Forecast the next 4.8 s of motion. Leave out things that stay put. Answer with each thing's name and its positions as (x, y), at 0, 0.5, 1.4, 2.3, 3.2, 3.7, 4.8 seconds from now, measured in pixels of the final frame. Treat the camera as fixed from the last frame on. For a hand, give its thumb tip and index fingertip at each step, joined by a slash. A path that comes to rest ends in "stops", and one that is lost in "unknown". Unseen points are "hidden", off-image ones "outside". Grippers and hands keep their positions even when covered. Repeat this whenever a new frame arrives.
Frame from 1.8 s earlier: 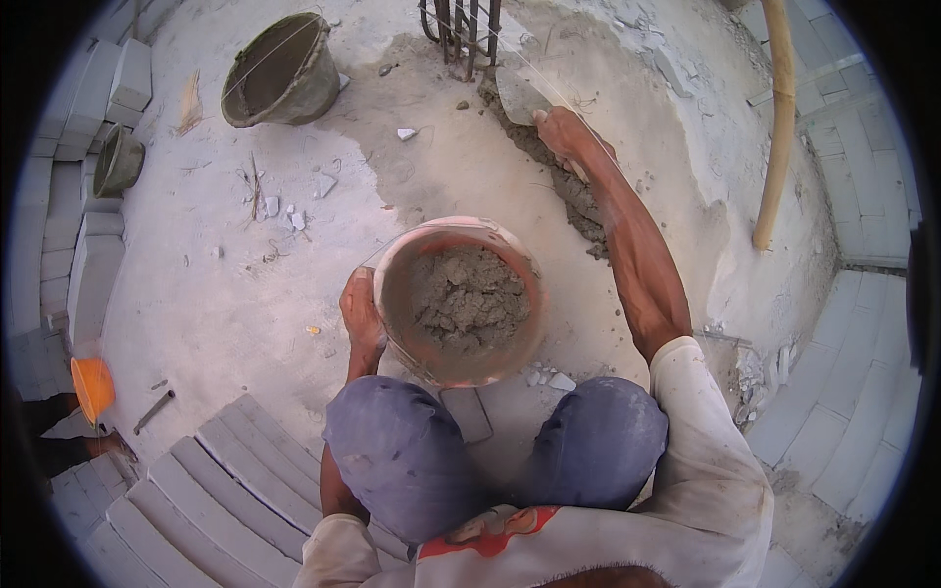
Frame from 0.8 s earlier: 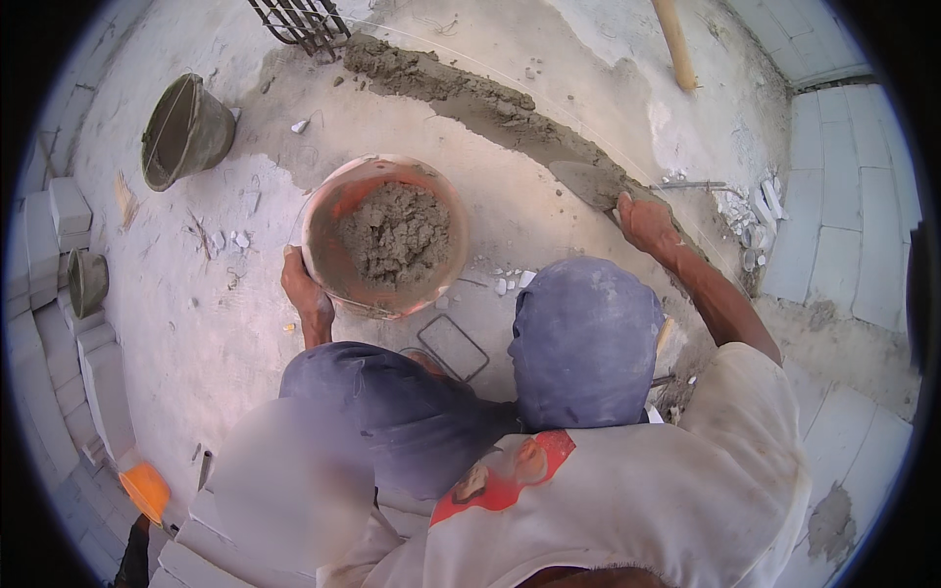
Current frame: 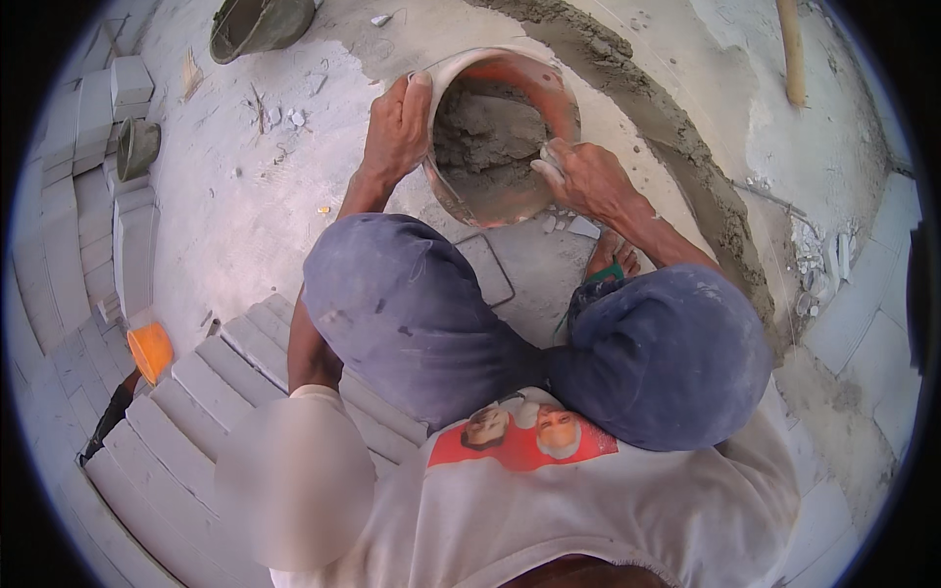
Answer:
orange mortar bucket: (500, 137) (506, 137) (408, 126) (386, 124) (390, 125) (433, 136) (350, 129)
wooden-handled trowel: (503, 137) (546, 141) (659, 219) (774, 344) (735, 313) (704, 286) (433, 107)
left hand: (426, 79)/(433, 88) (426, 69)/(441, 87) (307, 119)/(337, 119) (294, 127)/(323, 126) (296, 133)/(327, 132) (312, 130)/(352, 132) (266, 128)/(292, 133)
right hand: (540, 165)/(554, 154) (594, 184)/(603, 172) (653, 278)/(654, 278) (769, 351)/(756, 347) (729, 315)/(720, 304) (674, 292)/(660, 300) (519, 142)/(510, 116)

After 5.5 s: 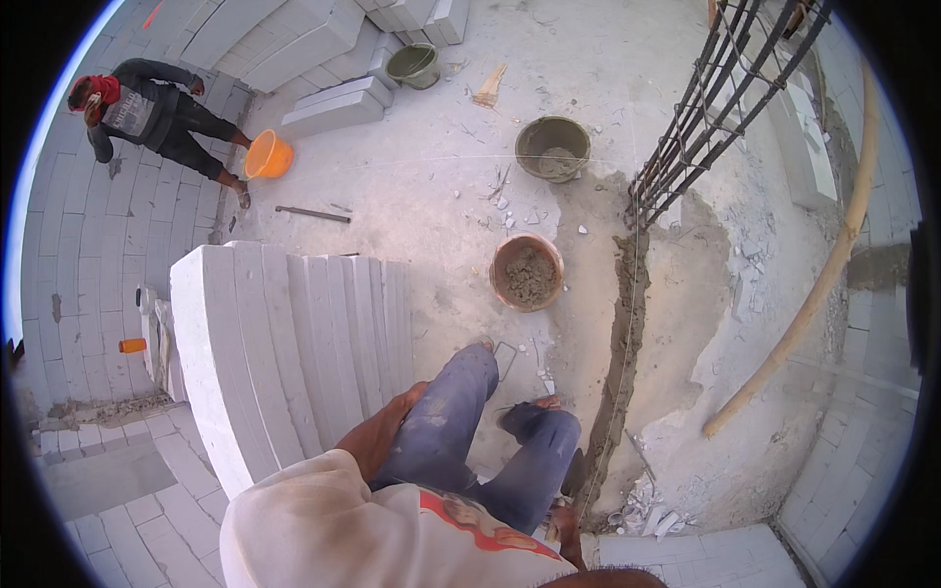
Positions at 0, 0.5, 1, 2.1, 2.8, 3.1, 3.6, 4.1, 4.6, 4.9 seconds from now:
wooden-handled trowel: (578, 338) (601, 378) (350, 175) (192, 210) (187, 207) (186, 237) (225, 244) (364, 354) (472, 462) (485, 460)
large white concrete block: (215, 367) (215, 367) (215, 367) (239, 415) (259, 433) (284, 451) (376, 499) (516, 546) (551, 509) (554, 487)
left hand: (444, 382)/(447, 386) (425, 428)/(427, 419) (374, 508)/(390, 502) (287, 524)/(305, 498) (287, 548)/(316, 534) (319, 574)/(352, 558) outside outside (587, 552)/(608, 576) (580, 514)/(600, 539)
right hand: (552, 502)/(548, 501) (586, 433)/(588, 430) (372, 222)/(390, 227) (207, 239)/(228, 224) (205, 229)/(226, 218) (205, 249)/(228, 243) (241, 260)/(274, 249) (378, 364)/(399, 361) (477, 465)/(489, 462) (492, 458)/(504, 457)

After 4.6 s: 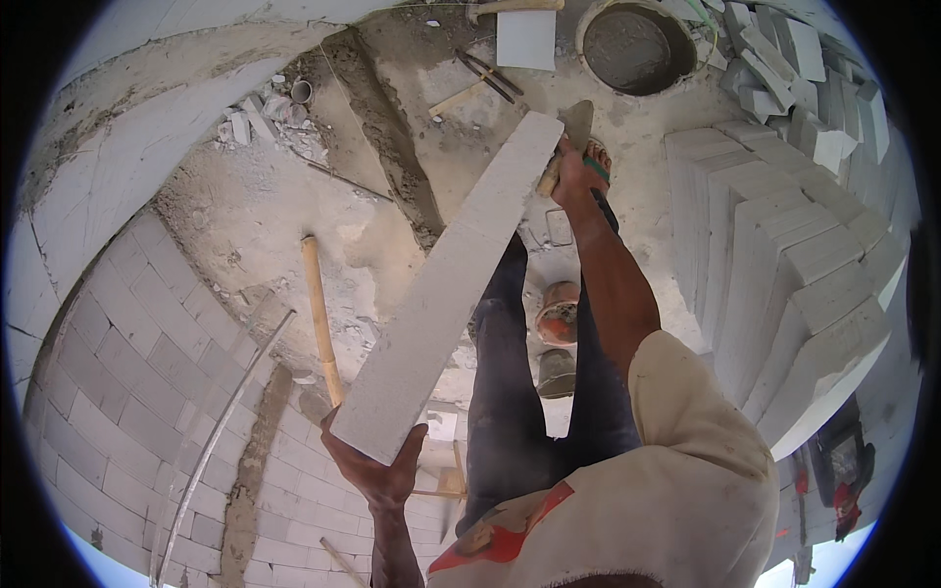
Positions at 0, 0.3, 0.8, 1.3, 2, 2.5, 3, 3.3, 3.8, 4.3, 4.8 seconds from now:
wooden-handled trowel: (575, 126) (548, 89) (604, 134) (640, 52) (635, 61) (553, 130) (562, 125) (550, 137) (553, 230) (555, 280) (546, 157)
large white concrete block: (453, 279) (454, 243) (488, 216) (496, 200) (488, 213) (484, 229) (493, 235) (498, 232) (511, 215) (501, 206) (475, 226)
left hand: (417, 428)/(345, 402) (430, 347)/(369, 326) (475, 312)/(418, 294) (496, 286)/(452, 259) (479, 306)/(425, 284) (485, 307)/(420, 290) (496, 303)/(437, 280) (507, 295)/(446, 267) (538, 253)/(441, 225) (504, 249)/(429, 212) (485, 268)/(420, 228)
right hand: (568, 132)/(549, 128) (539, 102)/(522, 101) (620, 170)/(629, 176) (655, 63)/(660, 65) (649, 89)/(654, 90) (599, 141)/(602, 126) (594, 173)/(600, 157) (591, 183)/(599, 167) (599, 273)/(611, 250) (603, 288)/(600, 269) (596, 195)/(587, 171)

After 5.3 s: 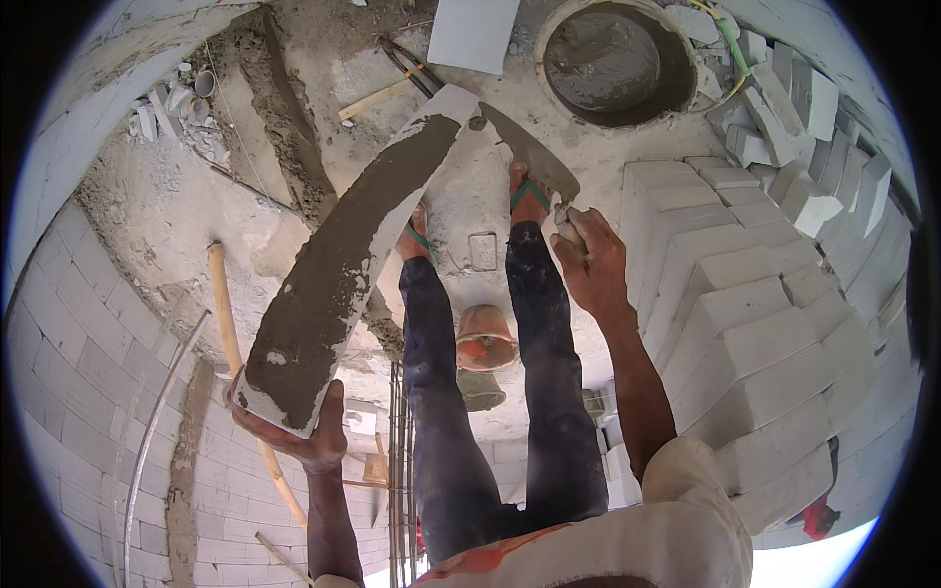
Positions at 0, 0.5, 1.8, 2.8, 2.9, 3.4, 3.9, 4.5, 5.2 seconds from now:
wooden-handled trowel: (532, 153) (607, 82) (493, 104) (570, 277) (634, 160) (620, 67) (606, 103) (750, 201) (643, 286)
large white concrete block: (344, 257) (347, 254) (351, 270) (446, 237) (446, 241) (417, 248) (462, 256) (644, 191) (696, 144)
left hand: (324, 386)/(242, 369) (323, 387)/(242, 373) (329, 403)/(307, 379) (451, 323)/(358, 231) (430, 338)/(341, 260) (393, 351)/(286, 329) (435, 345)/(321, 313) (592, 281)/(555, 195) (632, 226)/(607, 89)
right hand: (562, 228)/(571, 206) (605, 117)/(614, 114) (525, 162)/(529, 147) (604, 356)/(629, 339) (630, 278)/(653, 256) (601, 106)/(605, 104) (611, 144)/(614, 149) (742, 332)/(770, 329) (648, 334)/(670, 323)

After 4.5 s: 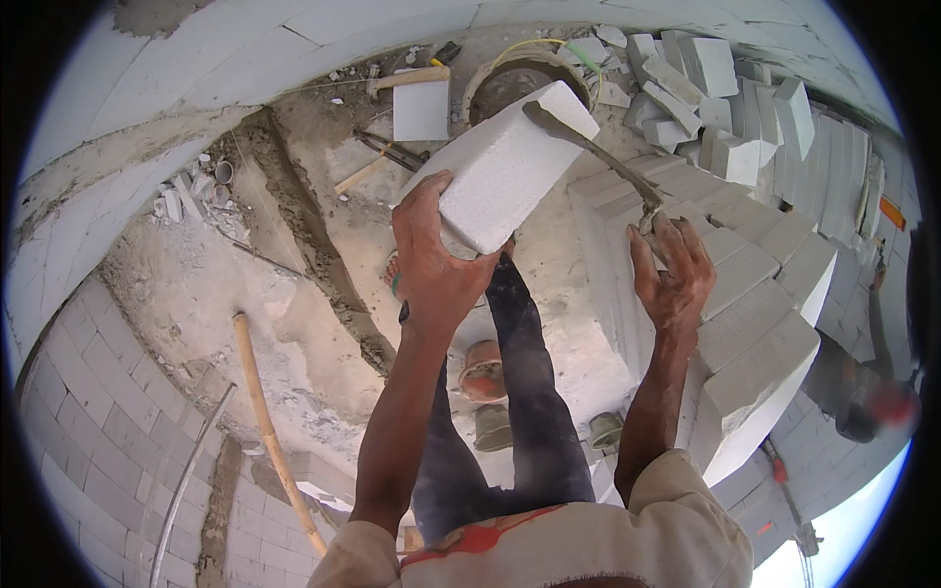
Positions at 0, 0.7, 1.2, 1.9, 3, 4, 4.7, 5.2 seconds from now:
wooden-handled trowel: (593, 148) (565, 247) (600, 119) (517, 105) (569, 169) (523, 128) hidden hidden
large white concrete block: (497, 165) (516, 130) (491, 125) (396, 161) (455, 130) (465, 118) (460, 143) (459, 168)
left hand: (500, 231)/(443, 176) (508, 189)/(451, 124) (483, 191)/(421, 127) (395, 233)/(313, 196) (455, 197)/(378, 153) (473, 183)/(390, 143) (523, 177)/(455, 146) (458, 209)/(400, 188)
right hand: (639, 239)/(654, 223) (587, 284)/(594, 264) (623, 189)/(627, 166) (510, 141)/(512, 143) (578, 230)/(590, 211) (513, 154)/(515, 162) (434, 283)/(408, 265) (461, 194)/(450, 181)

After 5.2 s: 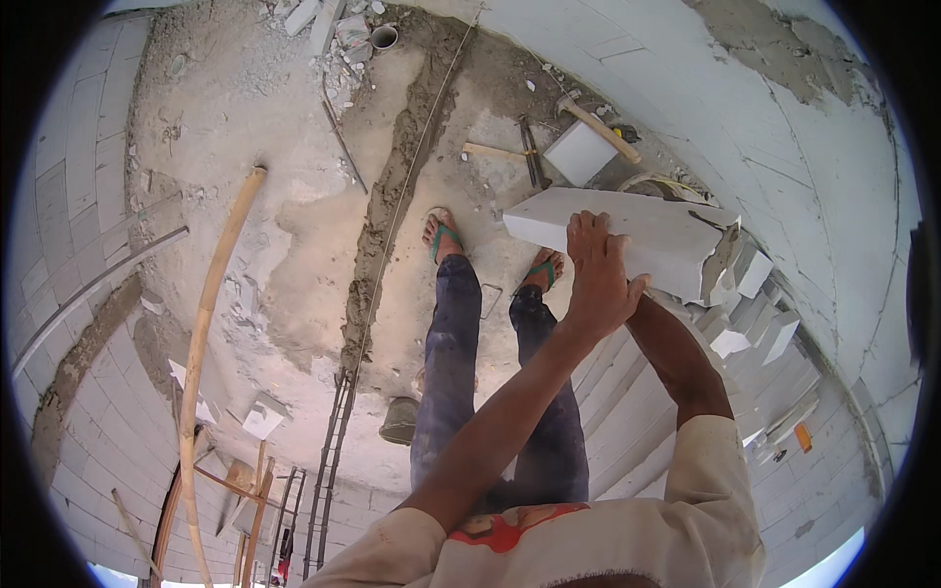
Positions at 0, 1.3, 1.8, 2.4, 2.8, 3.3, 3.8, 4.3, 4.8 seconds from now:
large white concrete block: (625, 240) (381, 128) (401, 105) (406, 114) (409, 103) (404, 112) (409, 104) stops
left hand: (638, 277)/(621, 235) (367, 237)/(327, 206) (391, 192)/(351, 172) (389, 187)/(354, 168) (389, 186)/(353, 167) (389, 188)/(355, 168) (393, 183)/(356, 162) (398, 171)/(363, 148) (403, 172)/(364, 148)
right hand: (581, 242)/(583, 228) (387, 146)/(361, 148) (406, 113)/(383, 120) (432, 14)/(429, 15) outside (422, 84)/(388, 81) (429, 76)/(401, 77) (442, 70)/(405, 65) (448, 72)/(399, 57)

